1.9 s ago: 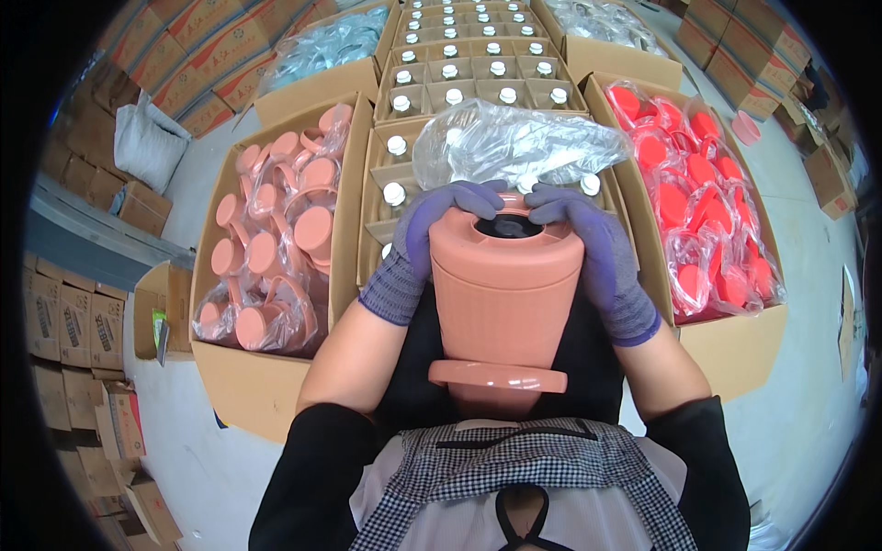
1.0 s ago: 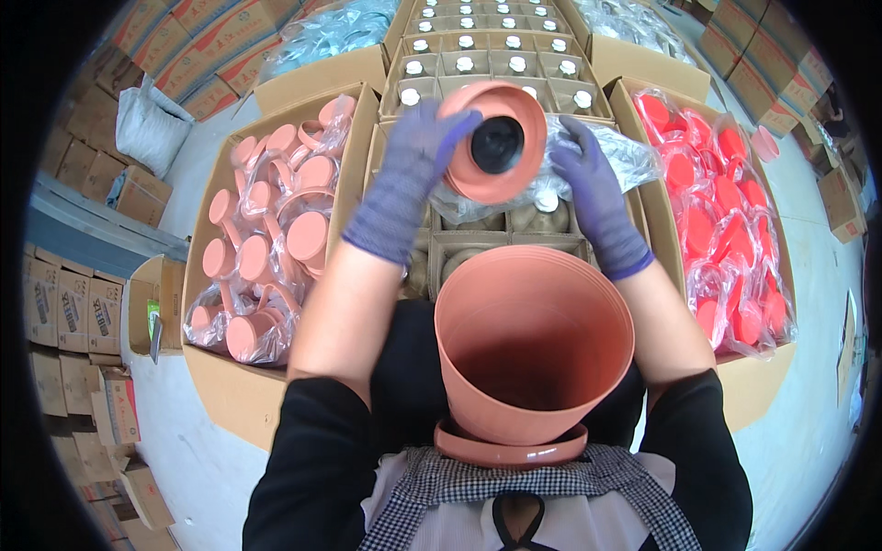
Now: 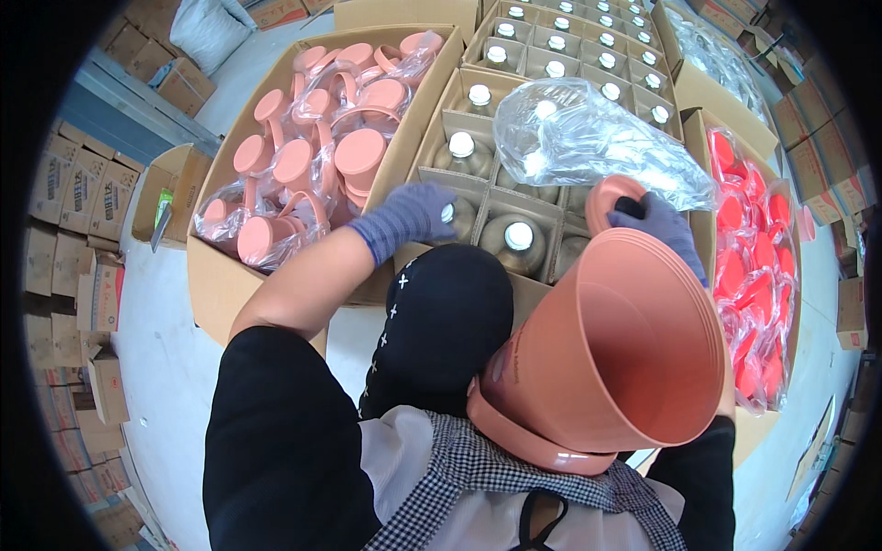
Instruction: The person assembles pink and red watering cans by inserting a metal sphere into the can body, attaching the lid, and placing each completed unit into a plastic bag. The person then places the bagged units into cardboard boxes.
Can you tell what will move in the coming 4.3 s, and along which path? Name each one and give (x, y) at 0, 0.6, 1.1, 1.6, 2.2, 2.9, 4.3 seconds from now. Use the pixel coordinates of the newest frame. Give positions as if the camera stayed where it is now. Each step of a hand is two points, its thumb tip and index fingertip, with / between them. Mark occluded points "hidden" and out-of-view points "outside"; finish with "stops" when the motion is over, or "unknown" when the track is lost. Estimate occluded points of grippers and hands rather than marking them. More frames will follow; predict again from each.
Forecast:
pink thermos shell with handle: (606, 351) (606, 351) (606, 351) (606, 351) (582, 398) (584, 383) (591, 353)
pink base cap with black center: (620, 209) (646, 231) (646, 231) (646, 231) (646, 231) (611, 207) (634, 235)
silver glass thermos liner: (453, 218) (515, 13) (860, 369) (691, 319) (643, 341) (611, 315) hidden
right hand: (616, 216)/(641, 210) (619, 181)/(543, 167) (836, 269)/(816, 191) (681, 392)/(688, 245) (678, 415)/(678, 339) (595, 240)/(611, 211) (685, 206)/(636, 201)

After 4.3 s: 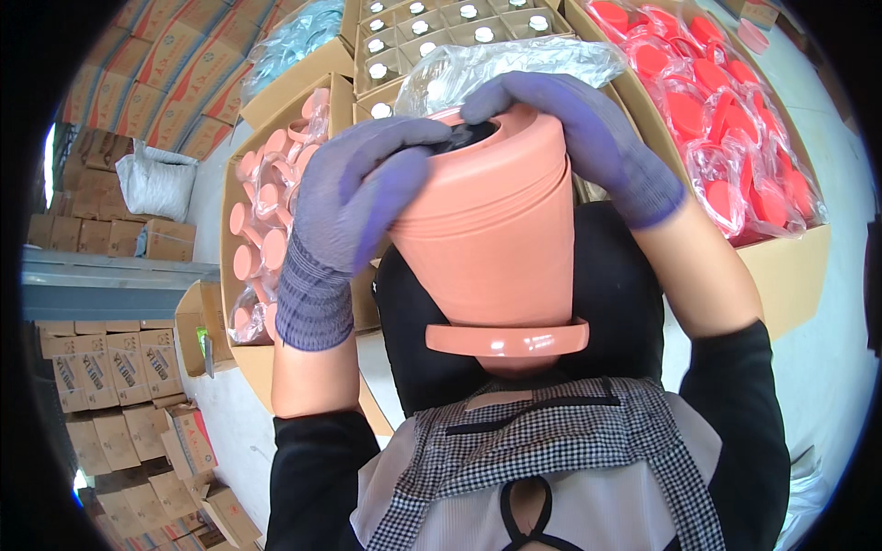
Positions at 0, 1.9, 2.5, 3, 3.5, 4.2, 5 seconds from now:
pink thermos shell with handle: (493, 262) (491, 267) (495, 264) (505, 340) (527, 310) (535, 314) (541, 317)
pink base cap with black center: (475, 145) (468, 156) (458, 152) (511, 239) (524, 321) (514, 329) (514, 299)
left hand: (455, 153)/(453, 123) (374, 131)/(397, 93) (407, 173)/(424, 130) (423, 182)/(462, 142) (534, 209)/(561, 180) (544, 214)/(564, 179) (546, 210)/(555, 167)
right hand: (511, 86)/(481, 115) (508, 154)/(455, 115) (523, 134)/(482, 128) (579, 207)/(522, 185) (507, 353)/(571, 291) (591, 313)/(494, 328) (512, 346)/(481, 305)

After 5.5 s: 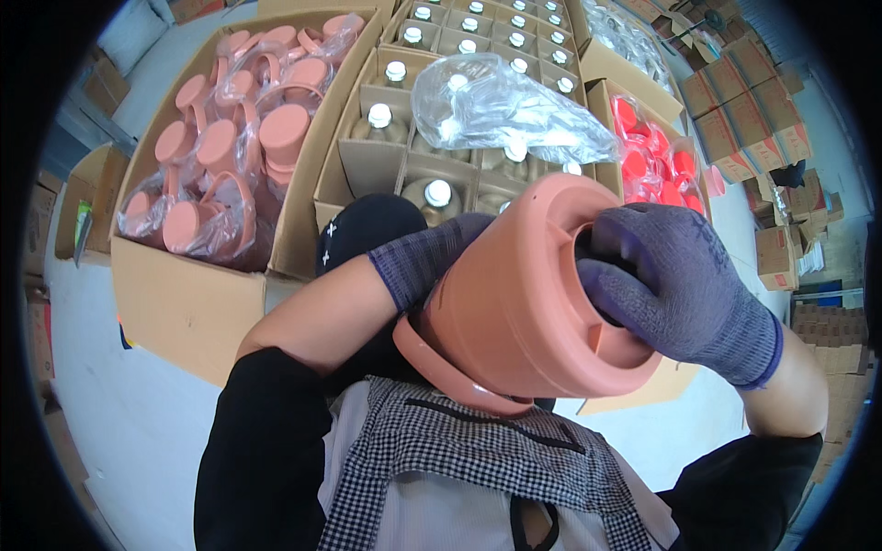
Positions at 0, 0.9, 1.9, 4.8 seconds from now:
pink thermos shell with handle: (489, 314) (479, 313) (462, 265) (120, 205)
pink base cap with black center: (595, 278) (525, 266) (517, 103) hidden
clear plastic bag: (507, 110) (527, 145) (496, 134) (154, 199)
left hand: (535, 236)/(544, 202) (470, 122)/(472, 95) (382, 237)/(382, 198) (195, 219)/(193, 201)
right hand: (590, 276)/(604, 265) (577, 184)/(566, 179) (553, 305)/(535, 299) unknown

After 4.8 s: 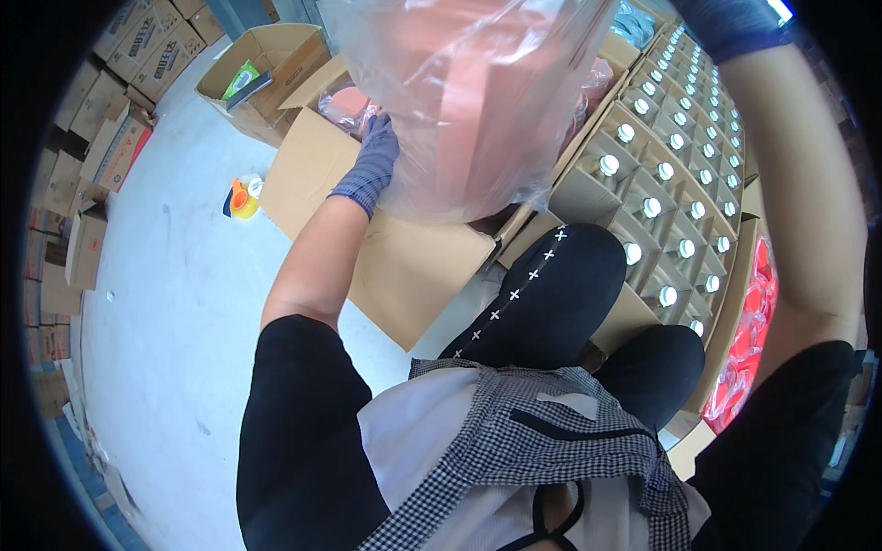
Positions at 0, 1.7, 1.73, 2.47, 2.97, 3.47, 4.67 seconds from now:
pink thermos shell with handle: (462, 90) (495, 182) (495, 183) (501, 174) stops
clear plastic bag: (466, 110) (495, 173) (495, 173) (504, 168) stops
pink thermos shell with handle: (430, 142) (430, 142) (430, 142) (427, 140) (471, 25) (663, 15) (692, 347)
clear plastic bag: (430, 154) (430, 154) (430, 154) (427, 149) (457, 41) (606, 118) (683, 262)
left hand: (410, 146)/(416, 129) (413, 139)/(407, 112) (410, 137)/(404, 109) (409, 120)/(391, 102) outside unknown

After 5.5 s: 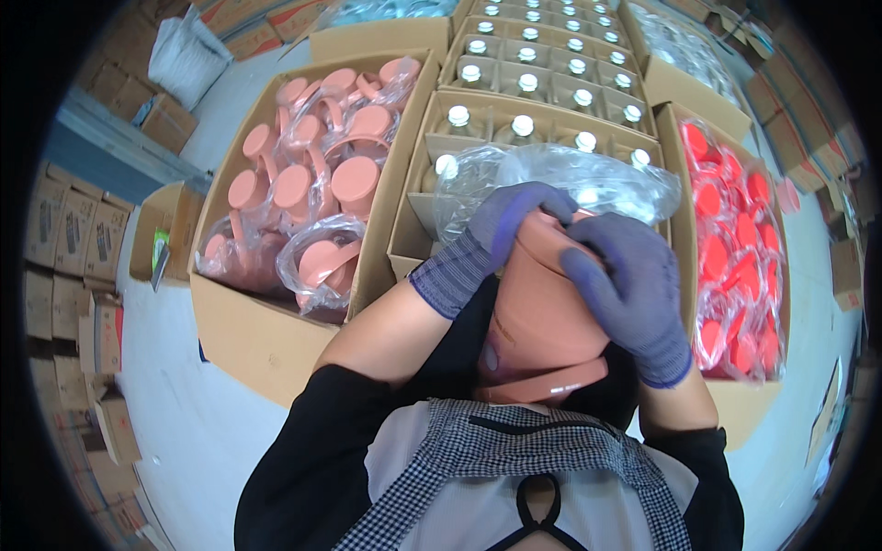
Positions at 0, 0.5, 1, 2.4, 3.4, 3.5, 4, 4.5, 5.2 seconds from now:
pink thermos shell with handle: (547, 314) (561, 320) (583, 339) stops
pink base cap with black center: (572, 237) (592, 233) hidden (594, 203) (598, 204) (610, 210) stops
silver glass thermos liner: (444, 174) (444, 174) hidden (446, 162) (443, 107) (448, 61) (711, 169) (608, 257) (574, 307)
left hand: (553, 219)/(566, 211) (599, 191)/(622, 166) (696, 205)/(697, 114) (463, 172)/(452, 156) (445, 76)/(438, 48) outside (616, 303)/(590, 148) (584, 325)/(552, 152) (584, 307)/(615, 241)
right hand: (572, 254)/(579, 228) (650, 276)/(634, 240) (600, 163)/(581, 134) (577, 224)/(598, 192) (580, 213)/(597, 184) (573, 204)/(589, 172) (810, 228)/(777, 142) (670, 354)/(653, 214) (689, 323)/(678, 262)

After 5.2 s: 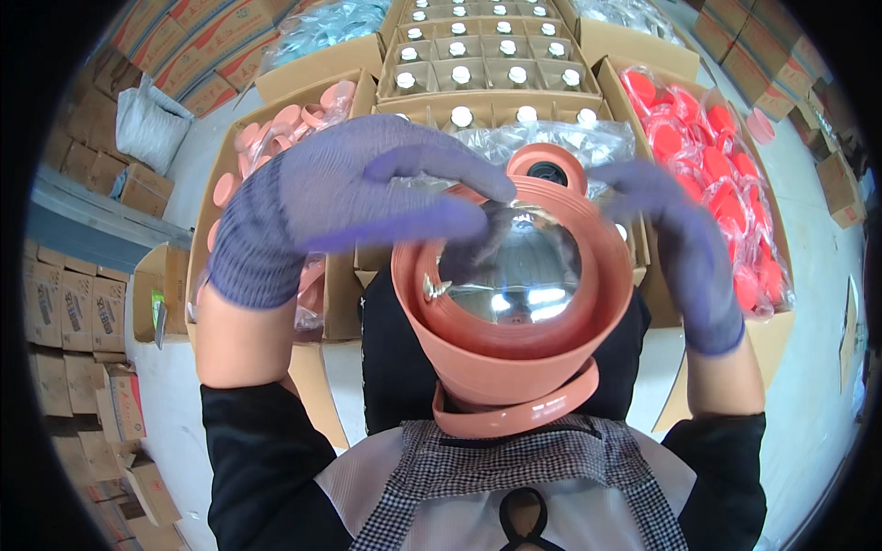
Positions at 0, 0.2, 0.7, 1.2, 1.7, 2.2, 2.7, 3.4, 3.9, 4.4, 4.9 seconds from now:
pink thermos shell with handle: (513, 337) (523, 339) (510, 339) (510, 339) (517, 362) (494, 312) (502, 294) (508, 316) (512, 323) (499, 342) (547, 351)
pink base cap with black center: (547, 172) (544, 171) (498, 116) (524, 230) (532, 235) (502, 198) (501, 194) (527, 215) (543, 209) (523, 269) (523, 389)
left hand: (486, 259)/(517, 187) (464, 315)/(531, 211) (480, 144)/(466, 88) (439, 336)/(474, 174) (475, 394)/(532, 219) (408, 155)/(410, 100) (437, 183)/(456, 119) (446, 192)/(468, 128) (521, 263)/(520, 198) (459, 274)/(487, 227) (550, 295)/(585, 272)
right hand: (636, 255)/(609, 194) (549, 174)/(550, 147) (505, 124)/(500, 102) (605, 131)/(582, 94) (569, 194)/(540, 141) (560, 172)/(532, 125) (594, 180)/(530, 128) (586, 187)/(542, 134) (589, 128)/(533, 131) (635, 294)/(590, 270) (611, 330)/(540, 327)

